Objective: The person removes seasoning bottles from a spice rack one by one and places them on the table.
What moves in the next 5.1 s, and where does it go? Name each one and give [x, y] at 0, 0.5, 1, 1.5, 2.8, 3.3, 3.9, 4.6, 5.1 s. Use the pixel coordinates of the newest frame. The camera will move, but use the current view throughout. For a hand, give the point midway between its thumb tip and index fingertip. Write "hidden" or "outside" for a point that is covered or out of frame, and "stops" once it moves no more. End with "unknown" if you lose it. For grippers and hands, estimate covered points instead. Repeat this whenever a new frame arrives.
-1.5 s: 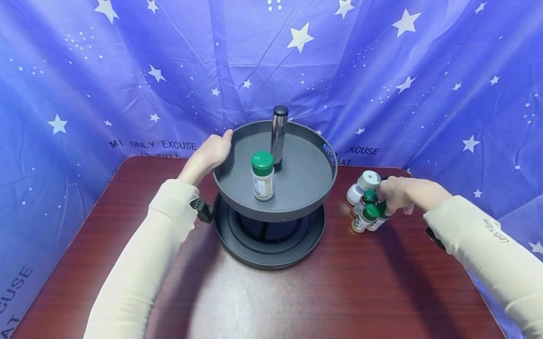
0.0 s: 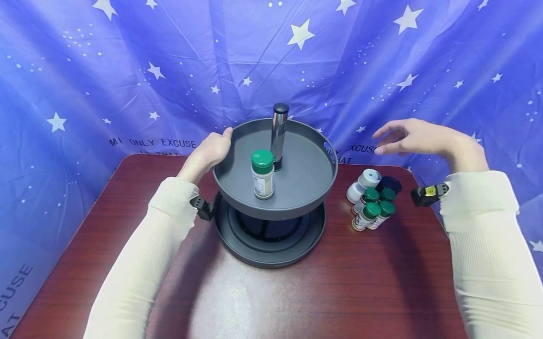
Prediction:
green-capped clear seasoning bottle with pale label: [263, 174] [263, 174] [263, 174] [263, 174] [263, 174] [261, 175] [269, 175] [293, 161] [309, 156]
right hand: [382, 145] [375, 125] [335, 129] [299, 142] [238, 189] [258, 180] [269, 179] [295, 164] [314, 150]

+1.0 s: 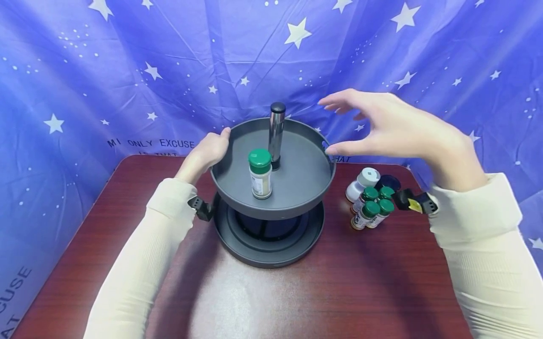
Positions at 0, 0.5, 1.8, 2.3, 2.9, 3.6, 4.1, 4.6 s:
green-capped clear seasoning bottle with pale label: [260, 173] [260, 173] [260, 173] [259, 174] [267, 174] [291, 161] [307, 155] [318, 152]
right hand: [332, 128] [296, 142] [235, 189] [256, 179] [266, 179] [292, 164] [312, 149] [323, 145]

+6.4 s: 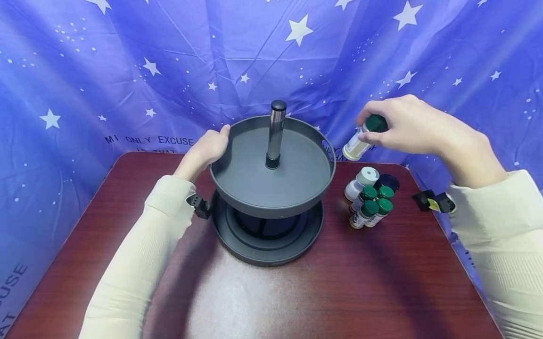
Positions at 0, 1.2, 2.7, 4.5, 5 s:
green-capped clear seasoning bottle with pale label: [364, 137] [373, 156] [396, 192] hidden hidden
right hand: [365, 131] [379, 151] [409, 188] unknown

